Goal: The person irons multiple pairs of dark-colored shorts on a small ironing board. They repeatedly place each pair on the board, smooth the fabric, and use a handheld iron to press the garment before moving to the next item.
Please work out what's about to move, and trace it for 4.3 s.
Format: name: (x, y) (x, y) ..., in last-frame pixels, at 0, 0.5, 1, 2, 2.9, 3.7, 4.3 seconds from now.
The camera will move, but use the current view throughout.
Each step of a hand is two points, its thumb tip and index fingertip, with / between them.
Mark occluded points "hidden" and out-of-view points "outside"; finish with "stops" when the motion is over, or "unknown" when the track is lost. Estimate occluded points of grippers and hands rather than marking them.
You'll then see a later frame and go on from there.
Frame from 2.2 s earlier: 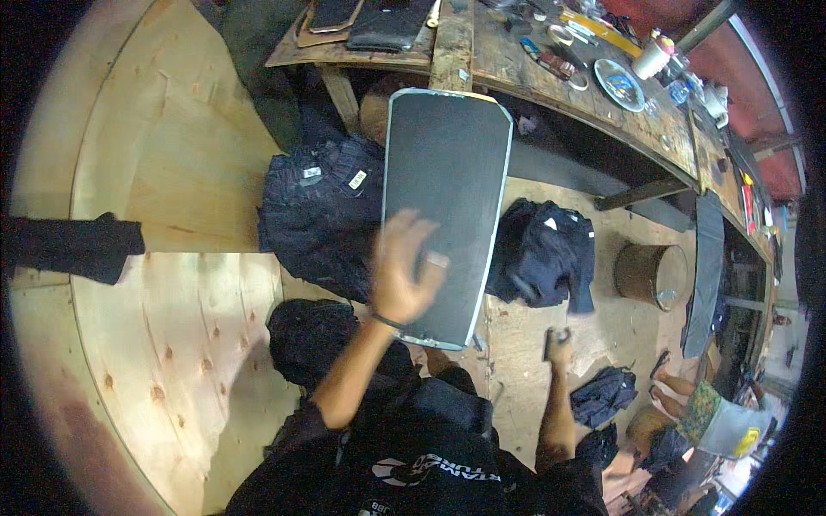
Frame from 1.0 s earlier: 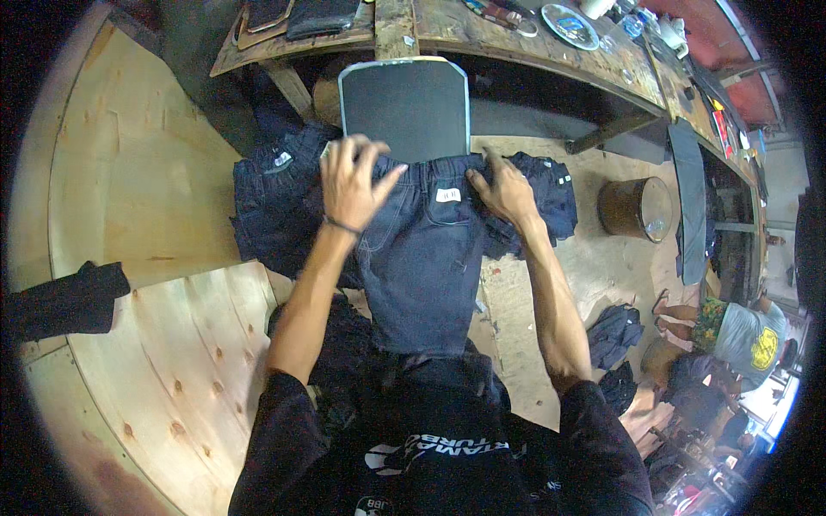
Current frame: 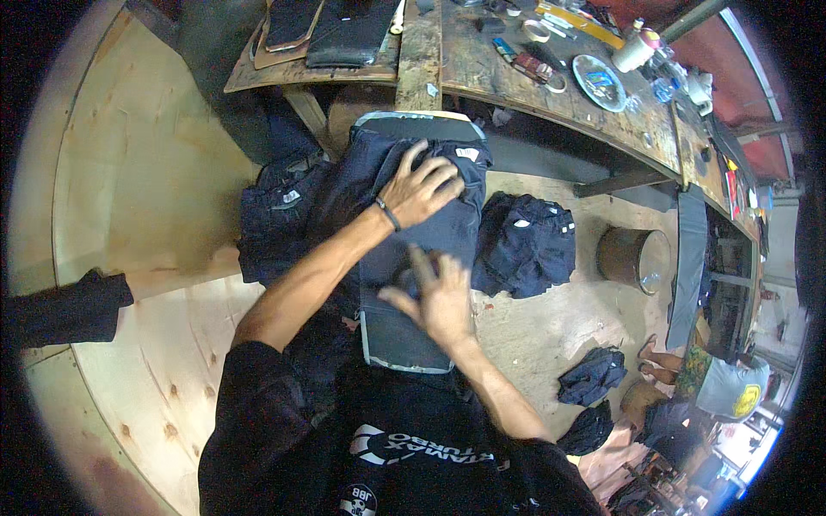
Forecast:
small blue-grey handheld iron: (416, 276) (389, 271) (425, 247) (321, 235) (456, 196) (406, 252) (426, 228)
dark denim shorts with DIOR print: (407, 217) (411, 216) (411, 220) (426, 295) (425, 212) stops
left hand: (456, 197)/(463, 170) (452, 187)/(445, 135) (451, 180)/(436, 139) (361, 319)/(326, 291) (461, 141)/(424, 73) (468, 141)/(452, 82) (465, 140)/(447, 76)
right hand: (402, 293)/(426, 256) (393, 280)/(389, 245) (421, 318)/(416, 290) (334, 270)/(352, 229) (452, 226)/(463, 191) (414, 280)/(408, 243) (429, 233)/(428, 203)

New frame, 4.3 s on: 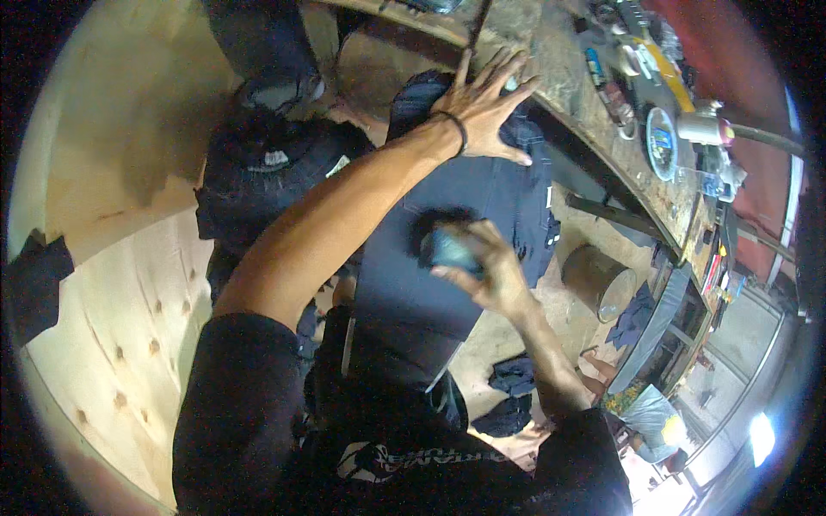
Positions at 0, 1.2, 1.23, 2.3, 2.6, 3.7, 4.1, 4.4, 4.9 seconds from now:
small blue-grey handheld iron: (449, 249) (475, 305) (448, 302) (410, 359) (405, 341) (493, 222) (412, 308) (375, 339) (463, 305)
dark denim shorts with DIOR print: (445, 213) (425, 227) (427, 222) (423, 226) (430, 224) (436, 232) (404, 295) (395, 319) (399, 322)
left hand: (526, 158)/(540, 77) (472, 248)/(516, 182) (475, 239)/(522, 176) (500, 228)/(540, 163) (488, 227)/(513, 132) (387, 211)/(358, 171) (322, 276)/(322, 255) (346, 294)/(336, 267) (378, 264)/(359, 236)
right hand: (451, 257)/(460, 220) (451, 311)/(490, 293) (427, 310)/(465, 286) (394, 369)/(409, 338) (392, 350)/(408, 314) (469, 230)/(511, 207) (391, 329)/(430, 296) (365, 325)/(395, 298) (439, 286)/(494, 289)

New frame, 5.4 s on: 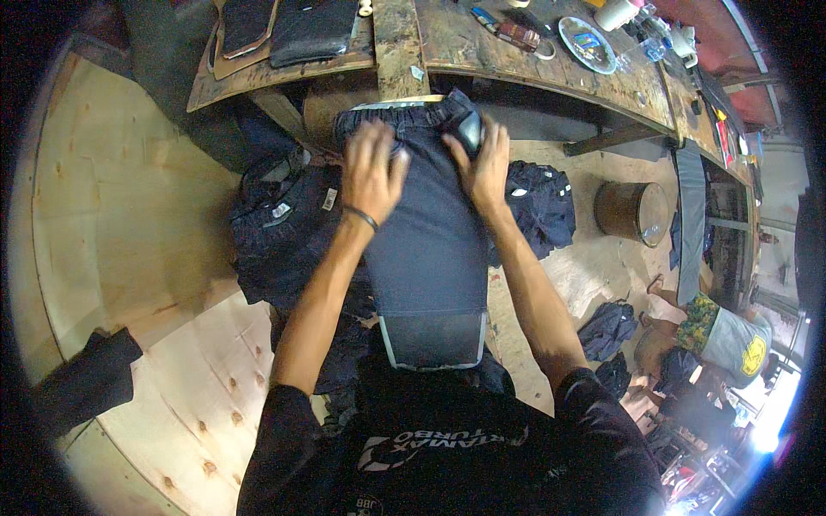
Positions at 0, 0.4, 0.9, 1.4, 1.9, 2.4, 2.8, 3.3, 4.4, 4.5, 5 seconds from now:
small blue-grey handheld iron: (465, 132) (463, 128) (464, 126) (410, 212) (414, 281) (435, 305) (405, 200) (495, 193) (523, 321) (515, 347) (556, 353)
dark denim shorts with DIOR print: (419, 213) (419, 214) (418, 213) (421, 196) (422, 194) (425, 204) (424, 203) (421, 197) (512, 208) stops
left hand: (404, 153)/(372, 123) (427, 183)/(387, 190) (408, 173)/(382, 145) (434, 150)/(394, 78) (439, 151)/(393, 76) (434, 149)/(388, 79) (436, 146)/(393, 81) (386, 227)/(366, 211) (493, 327)/(492, 291) (432, 299)/(402, 261) (421, 287)/(376, 250)
right hand: (447, 126)/(485, 103) (444, 135)/(480, 114) (446, 136)/(479, 114) (407, 219)/(418, 172) (416, 303)/(400, 267) (439, 314)/(438, 281) (411, 261)/(415, 221) (491, 175)/(483, 175) (525, 304)/(539, 296) (519, 327)/(530, 321) (560, 335)/(564, 337)

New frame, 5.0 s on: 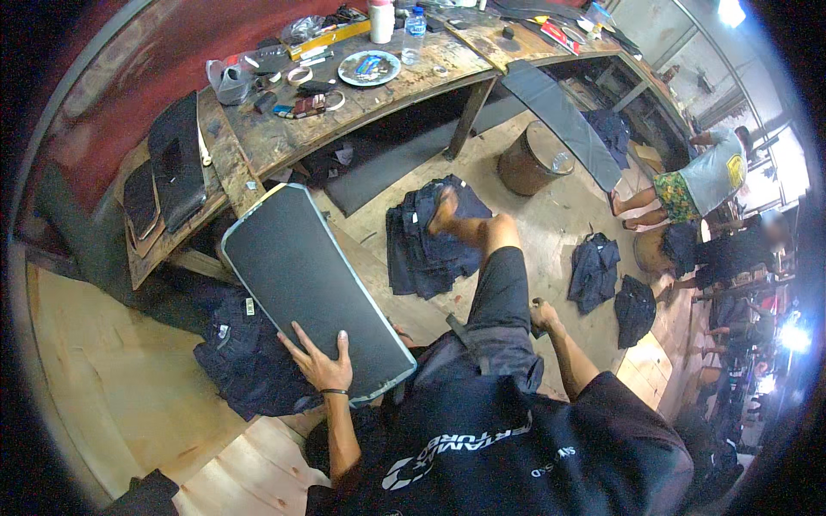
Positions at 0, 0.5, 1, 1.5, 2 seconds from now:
small blue-grey handheld iron: (536, 320) (527, 288) (531, 300) (522, 336) (506, 344)
left hand: (341, 334)/(290, 323) (343, 330)/(292, 320) (318, 340)/(286, 331) (253, 350)/(228, 336) (246, 345)/(219, 331)
right hand: (524, 302)/(535, 302) (515, 278)/(524, 274) (514, 281)/(527, 287) (501, 325)/(511, 325) (491, 340)/(497, 335)

